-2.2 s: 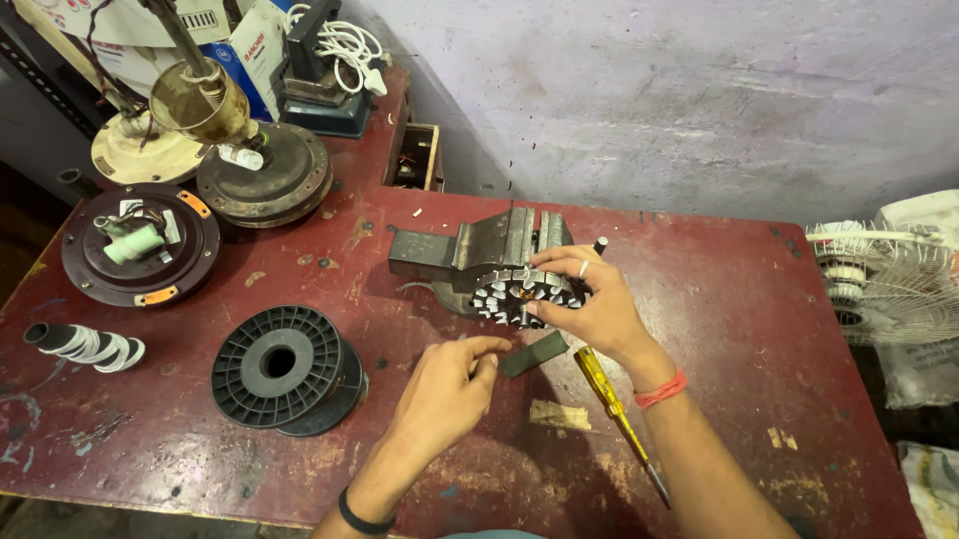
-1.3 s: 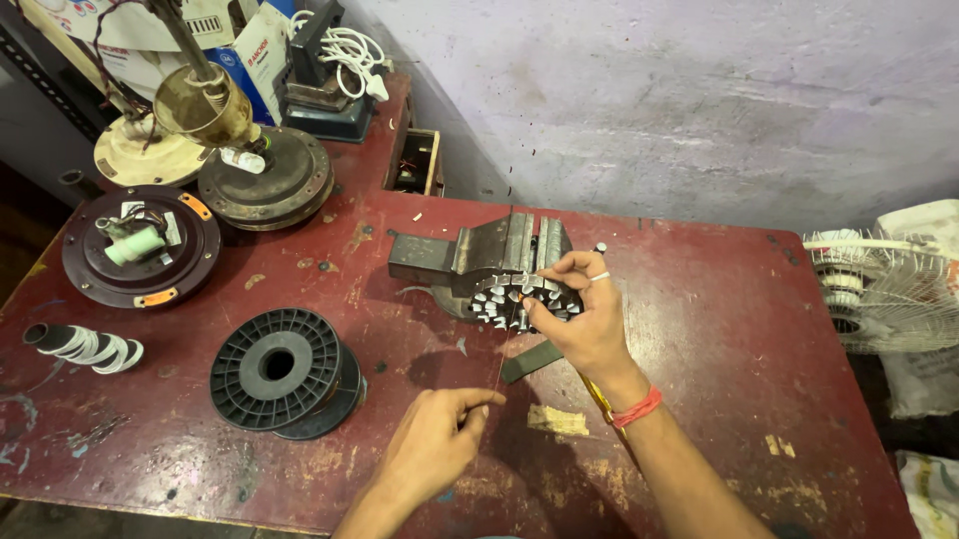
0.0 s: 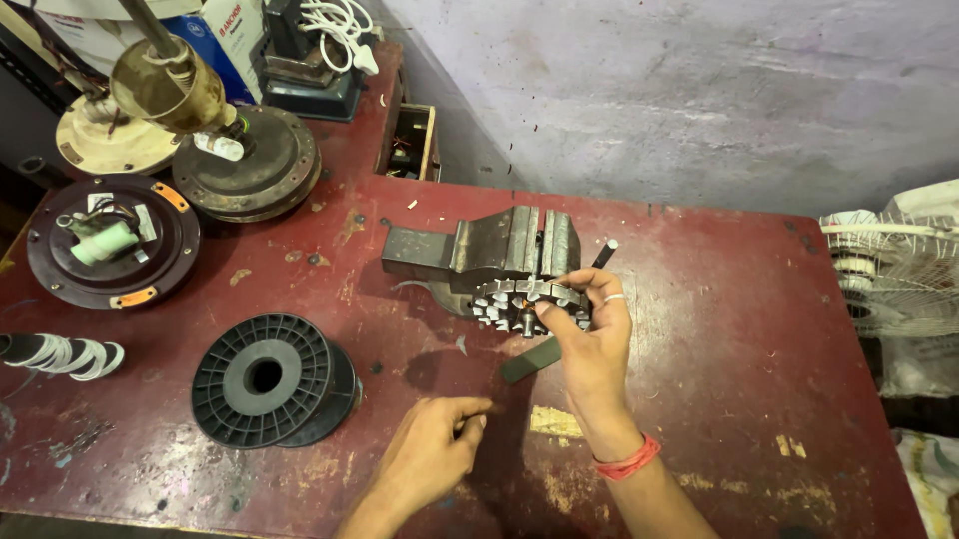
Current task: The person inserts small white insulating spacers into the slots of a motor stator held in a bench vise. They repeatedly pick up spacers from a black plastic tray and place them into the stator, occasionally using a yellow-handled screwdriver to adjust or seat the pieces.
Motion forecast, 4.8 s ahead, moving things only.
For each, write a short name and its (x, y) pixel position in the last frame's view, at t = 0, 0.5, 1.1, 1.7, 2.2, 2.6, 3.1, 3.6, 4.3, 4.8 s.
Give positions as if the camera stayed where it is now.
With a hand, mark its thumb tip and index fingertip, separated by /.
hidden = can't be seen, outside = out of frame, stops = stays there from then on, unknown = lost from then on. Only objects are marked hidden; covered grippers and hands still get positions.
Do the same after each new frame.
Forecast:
thin copper wire: hidden hidden hidden hidden hidden (528, 314) (523, 317) (524, 322) (508, 345) (509, 355)
left hand: (481, 421)/(491, 401) (483, 425)/(497, 409) (491, 433)/(502, 415) (495, 444)/(515, 425) (557, 512)/(557, 501) (525, 319)/(524, 334) (513, 316)/(508, 344) (516, 335)/(501, 355) (497, 372)/(477, 396) (492, 396)/(495, 410)
right hand: (543, 306)/(569, 280) (545, 312)/(577, 267) (528, 309)/(559, 264) (536, 313)/(568, 266) (531, 343)/(530, 324) (553, 318)/(553, 301) (537, 321)/(545, 272) (531, 317)/(533, 268) (537, 315)/(539, 283) (544, 317)/(543, 289)

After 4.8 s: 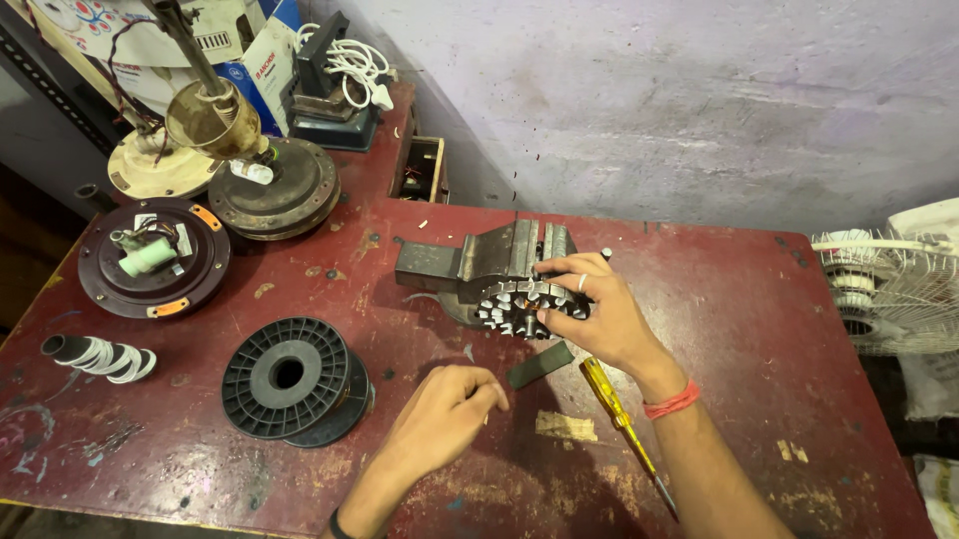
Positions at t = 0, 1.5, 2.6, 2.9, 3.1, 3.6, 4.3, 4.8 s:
left hand: (493, 388)/(497, 404) (471, 431)/(484, 439) (523, 310)/(526, 276) (525, 312)/(527, 277) (521, 310)/(526, 277) (521, 310)/(527, 278) (524, 316)/(529, 276) (524, 317)/(529, 275)
right hand: (542, 317)/(541, 291) (533, 313)/(555, 271) (537, 308)/(566, 262) (539, 311)/(567, 268) stops

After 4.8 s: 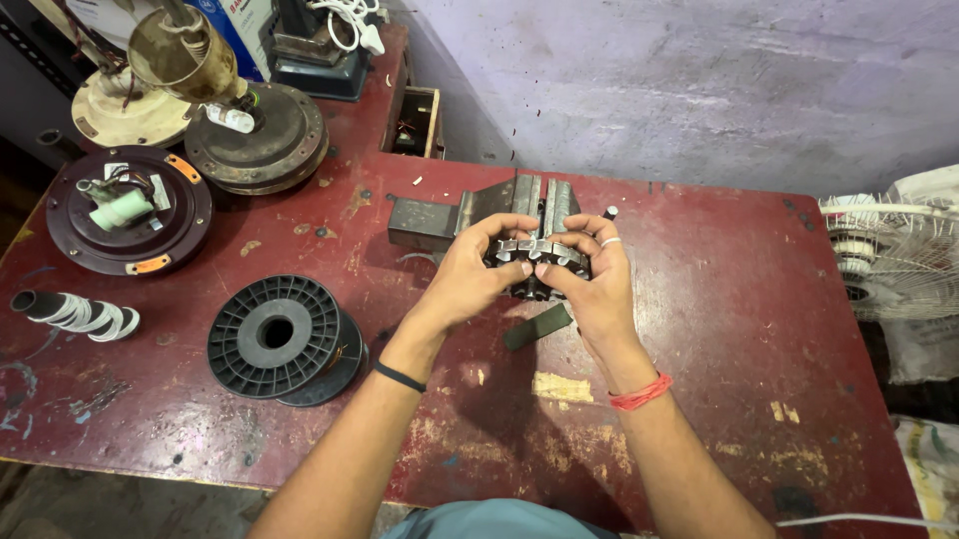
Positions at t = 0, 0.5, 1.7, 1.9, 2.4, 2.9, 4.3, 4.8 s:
left hand: (529, 271)/(534, 227) (527, 273)/(532, 229) (528, 269)/(527, 235) (529, 270)/(520, 237) (527, 265)/(512, 232) (505, 290)/(491, 236) (518, 244)/(525, 267) (524, 262)/(531, 287)
right hand: (540, 269)/(569, 224) (539, 269)/(568, 223) (543, 266)/(572, 219) (538, 267)/(571, 215) (532, 265)/(571, 233) (541, 264)/(575, 226) (551, 265)/(574, 247) (542, 267)/(546, 229)

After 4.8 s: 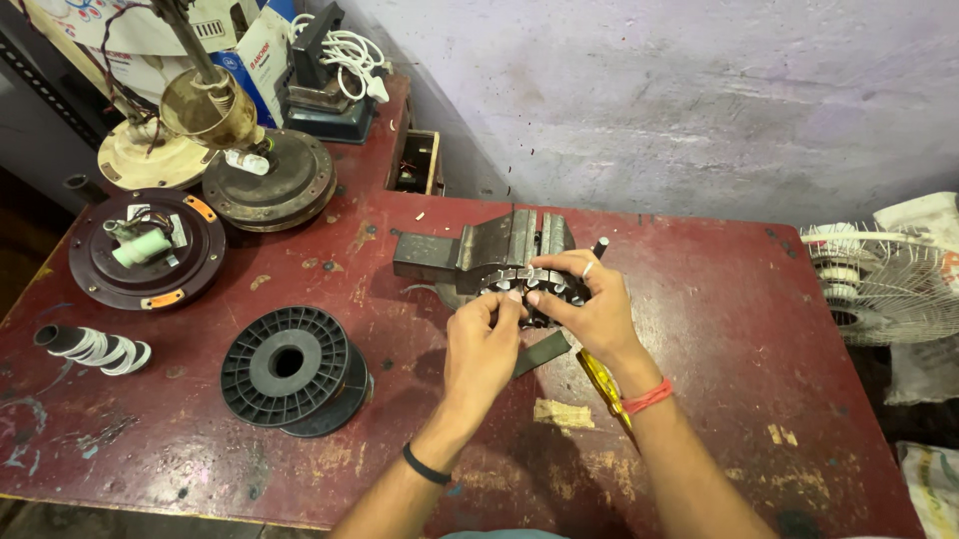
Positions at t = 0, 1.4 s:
thin copper wire: (521, 299) (505, 338)
left hand: (515, 294)/(522, 317) (483, 379)/(498, 374)

